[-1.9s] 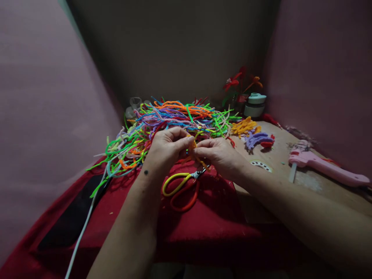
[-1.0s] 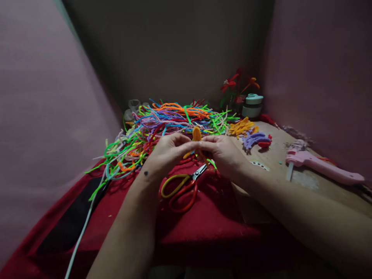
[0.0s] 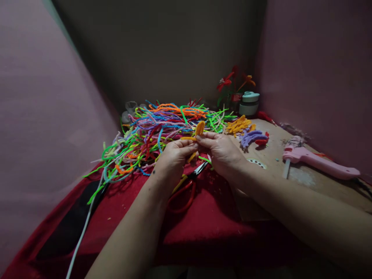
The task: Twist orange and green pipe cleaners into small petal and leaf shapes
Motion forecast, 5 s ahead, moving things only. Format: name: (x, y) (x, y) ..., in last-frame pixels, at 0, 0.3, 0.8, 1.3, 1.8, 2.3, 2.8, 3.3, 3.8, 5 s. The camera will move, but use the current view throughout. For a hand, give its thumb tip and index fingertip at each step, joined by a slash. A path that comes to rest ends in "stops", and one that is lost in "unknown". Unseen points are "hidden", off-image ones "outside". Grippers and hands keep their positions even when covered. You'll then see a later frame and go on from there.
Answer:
orange pipe cleaner petal: (199, 134) (200, 135) (197, 137) (192, 141) (190, 146) (189, 146) (190, 150) (188, 148) (192, 142) (201, 134)
left hand: (203, 146)/(202, 149) (208, 150)/(205, 154) (197, 142)/(191, 144) (193, 140)/(192, 140) (190, 146)/(194, 142) (191, 145)/(192, 145) (190, 140)/(190, 141) (182, 132)/(184, 138) (188, 153)/(191, 154) (206, 154)/(200, 158)
right hand: (192, 137)/(196, 138) (193, 136)/(199, 140) (195, 137)/(200, 146) (191, 146)/(195, 152) (188, 153)/(193, 155) (187, 153)/(194, 159) (189, 155)/(195, 161) (187, 154)/(194, 161) (190, 147)/(196, 155) (195, 135)/(199, 140)

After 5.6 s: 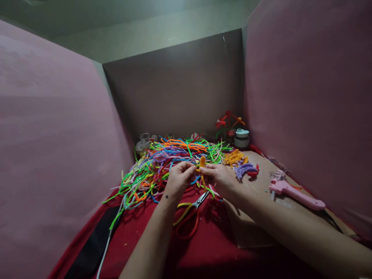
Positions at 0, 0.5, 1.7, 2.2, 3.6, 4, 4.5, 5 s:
orange pipe cleaner petal: (202, 166) (205, 170) (204, 172) (205, 173) (202, 175) (206, 174) (200, 178) (207, 173)
left hand: (197, 166)/(195, 170) (200, 171)/(199, 173) (204, 180)/(203, 179) (206, 181)/(204, 184) (202, 179)/(202, 184) (204, 180)/(204, 185) (198, 173)/(204, 181) (201, 183)/(204, 187)
right hand: (199, 169)/(202, 173) (203, 173)/(206, 175) (203, 176)/(204, 179) (203, 175)/(205, 179) (202, 176)/(202, 179) (205, 176)/(206, 182) (203, 177)/(204, 179) (208, 175)/(207, 178)

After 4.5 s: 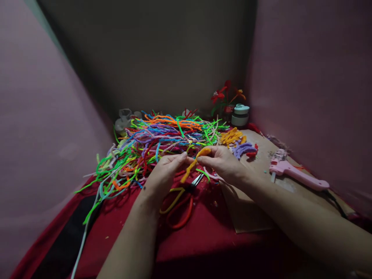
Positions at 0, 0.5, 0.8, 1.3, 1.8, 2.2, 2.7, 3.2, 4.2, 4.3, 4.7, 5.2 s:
orange pipe cleaner petal: (195, 162) (203, 155) (201, 153) (204, 152) (203, 152) (201, 156) (201, 156) (199, 164) (203, 165) (204, 165) (202, 171) (203, 176)
scissors with yellow and red handles: (182, 197) (182, 197) (182, 197) (182, 197) (182, 197) (182, 197) (182, 197) (182, 197) (182, 203) (178, 202) stops
left hand: (192, 156)/(200, 165) (195, 167)/(198, 171) (199, 163)/(199, 169) (204, 165)/(201, 168) (200, 163)/(200, 164) (200, 161)/(196, 168) (202, 162)/(197, 166) (200, 163)/(199, 171) (174, 208)/(178, 205) (169, 212)/(173, 201) (166, 209)/(175, 192) (168, 210)/(176, 193)
right hand: (198, 160)/(199, 163) (203, 157)/(203, 161) (198, 156)/(198, 158) (201, 153)/(206, 160) (199, 157)/(204, 164) (199, 157)/(205, 167) (199, 158)/(206, 168) (199, 158)/(205, 166) (200, 159)/(207, 164) (200, 159)/(208, 164) (200, 166)/(208, 169) (198, 170)/(206, 172)

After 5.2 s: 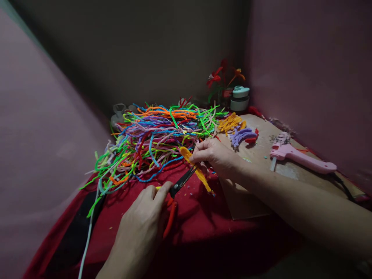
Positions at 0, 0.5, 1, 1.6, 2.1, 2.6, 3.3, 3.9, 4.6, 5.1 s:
orange pipe cleaner petal: (194, 167) (195, 172) (195, 170) (192, 157) (193, 152) (192, 155) (193, 148) (196, 144) (222, 111) hidden
scissors with yellow and red handles: (171, 195) (173, 198) (171, 200) (178, 188) (188, 175) stops
left hand: (162, 202)/(171, 185) (160, 208)/(170, 188) (163, 210)/(171, 190) (175, 189)/(182, 185) (193, 156)/(198, 168) (193, 160)/(195, 168) (190, 160)/(191, 161) (192, 159)/(196, 164) (217, 122)/(214, 131) (205, 147)/(204, 150)
right hand: (189, 161)/(197, 163) (191, 165)/(198, 166) (191, 164)/(199, 165) (190, 150)/(198, 155) (191, 146)/(196, 150) (188, 152)/(191, 150) (189, 145)/(194, 149) (193, 139)/(195, 140) (185, 177)/(203, 186) (172, 218)/(189, 213)

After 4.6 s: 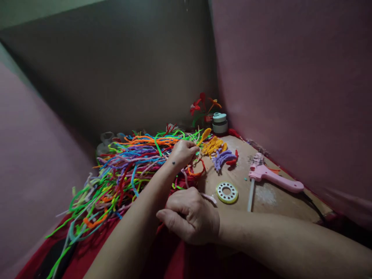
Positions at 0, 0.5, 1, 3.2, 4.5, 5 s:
scissors with yellow and red handles: (164, 215) (164, 215) (165, 213) (164, 205) stops
green pipe cleaner: hidden hidden hidden (72, 186) (149, 185) (151, 193)
left hand: (199, 148)/(197, 157) (187, 176)/(187, 178) (161, 214)/(164, 215) (73, 196)/(76, 194) (113, 183)/(122, 180) (119, 187)/(123, 179)
right hand: (161, 216)/(181, 224) (149, 269)/(170, 258) (153, 266)/(172, 257) (159, 248)/(177, 250) (177, 169)/(170, 176) (179, 162)/(186, 185)

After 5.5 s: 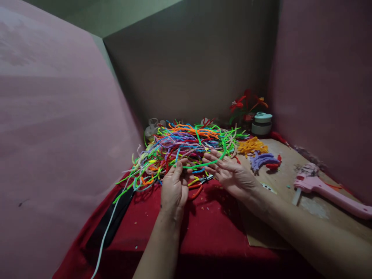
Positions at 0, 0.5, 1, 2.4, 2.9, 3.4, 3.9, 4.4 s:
green pipe cleaner: (200, 167) (205, 168) (204, 171) (216, 174) (218, 174) (219, 174) (210, 176) (217, 161)
green pipe cleaner: hidden hidden hidden hidden hidden (125, 139) (121, 122) (205, 151)
right hand: (218, 160)/(216, 152) (219, 156)/(214, 156) (214, 162)/(211, 161) (205, 179)/(203, 179) (206, 180)/(204, 180) (206, 181)/(204, 181) (206, 176)/(201, 179) (216, 158)/(211, 154)

